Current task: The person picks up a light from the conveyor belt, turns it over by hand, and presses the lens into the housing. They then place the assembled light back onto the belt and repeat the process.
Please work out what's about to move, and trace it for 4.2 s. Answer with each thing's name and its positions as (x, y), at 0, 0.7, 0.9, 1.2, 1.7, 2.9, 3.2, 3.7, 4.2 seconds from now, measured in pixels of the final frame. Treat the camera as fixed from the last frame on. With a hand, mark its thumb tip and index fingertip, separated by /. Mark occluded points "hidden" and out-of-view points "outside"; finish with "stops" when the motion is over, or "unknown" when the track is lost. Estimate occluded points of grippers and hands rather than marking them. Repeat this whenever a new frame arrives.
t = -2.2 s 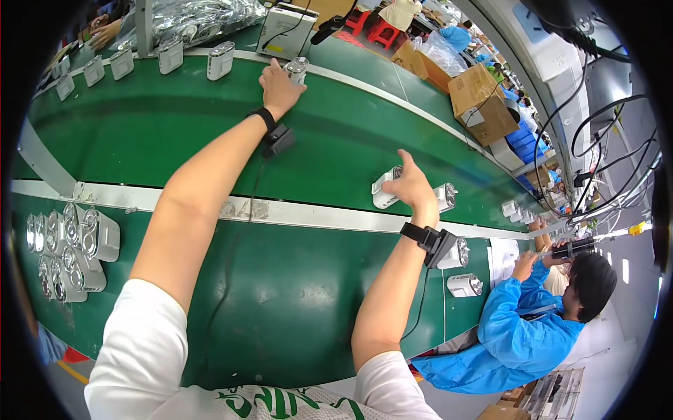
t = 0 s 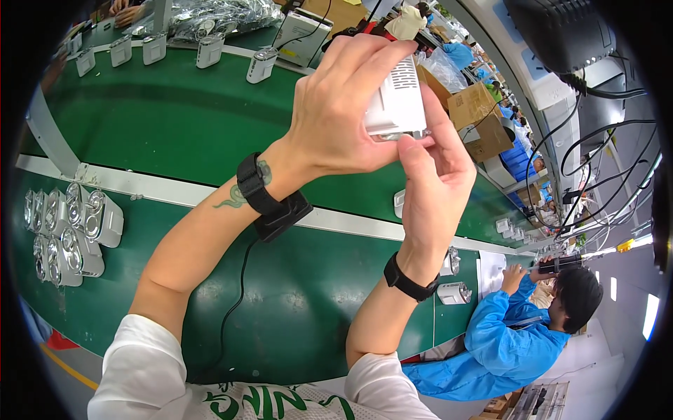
white light with chrome lens: (396, 100) (386, 85) (398, 88) (397, 88) (373, 87) (389, 179) (385, 182) (426, 200) (426, 200)
white light with chrome lens: (261, 65) (261, 65) (261, 65) (261, 65) (261, 65) (261, 65) (312, 70) (433, 138) (485, 165)
left hand: (410, 126)/(413, 47) (411, 121)/(418, 45) (416, 124)/(431, 43) (415, 123)/(430, 41) (397, 118)/(422, 43) (327, 83)/(299, 56) (303, 77)/(289, 54) (364, 122)/(372, 89) (369, 87)/(377, 92)
right hand: (400, 135)/(425, 89) (399, 135)/(425, 90) (403, 135)/(430, 90) (407, 135)/(436, 88) (399, 134)/(427, 87) (382, 182)/(391, 161) (375, 189)/(385, 170) (369, 125)/(406, 105) (358, 115)/(394, 97)

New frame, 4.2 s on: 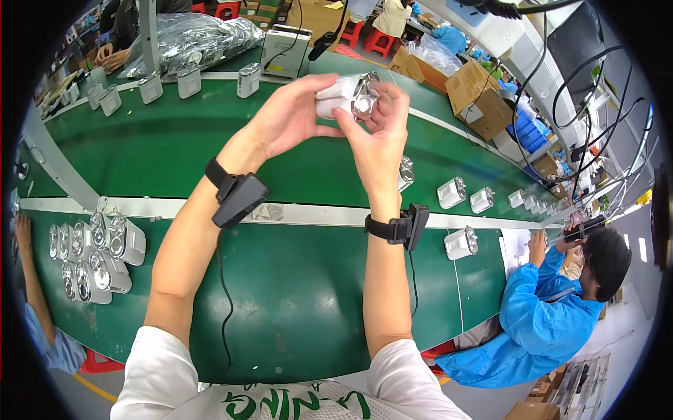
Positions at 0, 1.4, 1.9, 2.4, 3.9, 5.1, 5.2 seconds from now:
white light with chrome lens: (347, 97) (317, 74) (332, 78) (347, 164) (414, 177) stops
white light with chrome lens: (248, 80) (248, 80) (248, 80) (248, 80) (327, 89) (320, 76) (319, 77)
left hand: (340, 82)/(355, 86) (359, 102)/(349, 31) (363, 101)/(351, 30) (321, 98)/(290, 82) (347, 76)/(333, 64) (363, 106)/(351, 33) (364, 107)/(353, 32)
right hand: (338, 110)/(370, 86) (361, 108)/(374, 71) (366, 112)/(387, 73) (347, 170)/(366, 134) (331, 115)/(372, 68) (362, 114)/(377, 67) (362, 116)/(376, 67)

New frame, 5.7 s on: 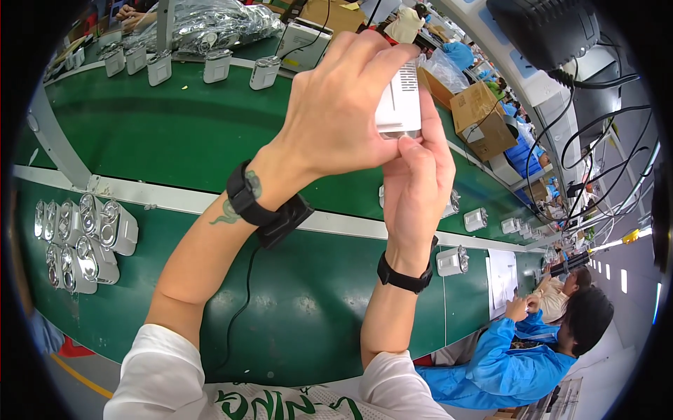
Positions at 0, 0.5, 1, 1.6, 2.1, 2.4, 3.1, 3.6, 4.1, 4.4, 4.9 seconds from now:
white light with chrome lens: (400, 100) (424, 107) (392, 97) (371, 137) (357, 179) (380, 194) stops
white light with chrome lens: (264, 72) (264, 72) (264, 72) (264, 72) (289, 72) (336, 82) (421, 117) (387, 85) (400, 97) (441, 114) (358, 181)
left hand: (400, 127)/(419, 55) (409, 127)/(432, 31) (395, 120)/(406, 52) (371, 121)/(347, 114) (292, 79)/(280, 59) (332, 96)/(326, 74) (386, 99)/(384, 78) (397, 111)/(368, 48) (401, 119)/(397, 48) (406, 126)/(415, 42) (298, 73)/(276, 48)
right hand: (407, 137)/(418, 90) (418, 144)/(431, 88) (401, 131)/(416, 89) (354, 149)/(384, 118) (348, 196)/(364, 165) (357, 152)/(393, 122) (368, 128)/(396, 104) (376, 129)/(421, 89) (395, 129)/(412, 91) (402, 135)/(422, 91) (367, 164)/(368, 151)

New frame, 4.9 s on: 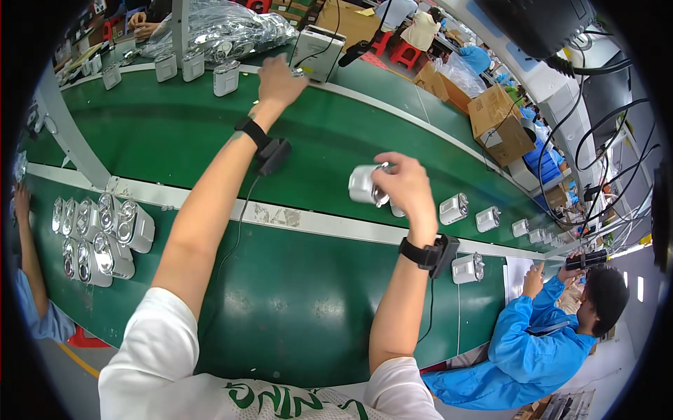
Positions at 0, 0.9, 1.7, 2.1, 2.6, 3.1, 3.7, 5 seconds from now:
white light with chrome lens: (294, 76) (393, 115) (387, 90) (375, 79) (367, 74) (379, 84) (382, 112) (389, 195)
white light with chrome lens: (226, 78) (226, 78) (226, 78) (226, 78) (226, 78) (226, 78) (226, 78) (400, 108)
left hand: (311, 79)/(287, 55) (371, 129)/(379, 88) (414, 96)/(386, 65) (409, 119)/(373, 34) (412, 120)/(377, 23) (424, 121)/(389, 42) (409, 99)/(384, 83) (388, 123)/(383, 80)
right hand: (380, 167)/(382, 155) (361, 129)/(409, 102) (365, 134)/(410, 116) (406, 132)/(420, 89) (388, 134)/(423, 86) (357, 146)/(437, 95) (369, 137)/(419, 104) (373, 127)/(419, 100)

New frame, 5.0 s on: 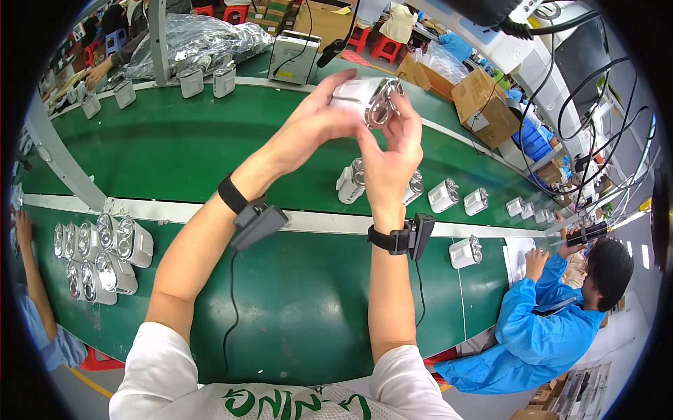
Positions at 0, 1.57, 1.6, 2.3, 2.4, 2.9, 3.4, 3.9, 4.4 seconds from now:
white light with chrome lens: (366, 100) (340, 79) (340, 79) (335, 83) (343, 85) (345, 87) (343, 84) (356, 86) (352, 86)
left hand: (359, 116)/(354, 75) (378, 114)/(350, 24) (377, 114)/(351, 24) (383, 113)/(361, 20) (379, 118)/(357, 22) (379, 119)/(365, 27) (377, 114)/(361, 33) (376, 115)/(371, 31) (364, 106)/(348, 43)
right hand: (349, 122)/(390, 90) (380, 118)/(388, 76) (380, 119)/(388, 77) (376, 123)/(389, 74) (378, 121)/(392, 73) (371, 129)/(390, 76) (368, 127)/(386, 80) (374, 126)/(387, 78) (362, 116)/(377, 81)

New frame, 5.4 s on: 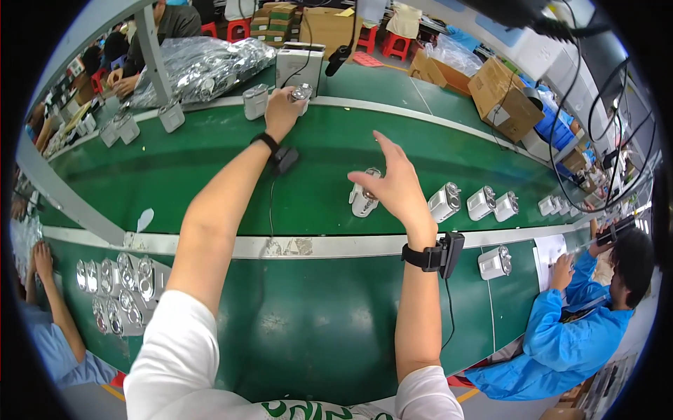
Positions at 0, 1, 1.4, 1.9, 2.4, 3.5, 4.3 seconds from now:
white light with chrome lens: (299, 98) (377, 119) (353, 99) (372, 115) (368, 112) (357, 168) (346, 196)
white light with chrome lens: (256, 102) (256, 102) (256, 102) (256, 102) (256, 102) (256, 102) (343, 105)
left hand: (305, 101)/(295, 88) (383, 86)/(370, 85) (389, 108)/(351, 55) (389, 134)/(376, 51) (389, 131)/(371, 51) (360, 134)/(336, 113) (353, 116)/(345, 91)
right hand: (355, 182)/(381, 133) (357, 144)/(380, 114) (387, 140)/(406, 99) (389, 153)/(405, 97) (385, 148)/(402, 99) (357, 181)/(374, 141) (350, 152)/(388, 120)

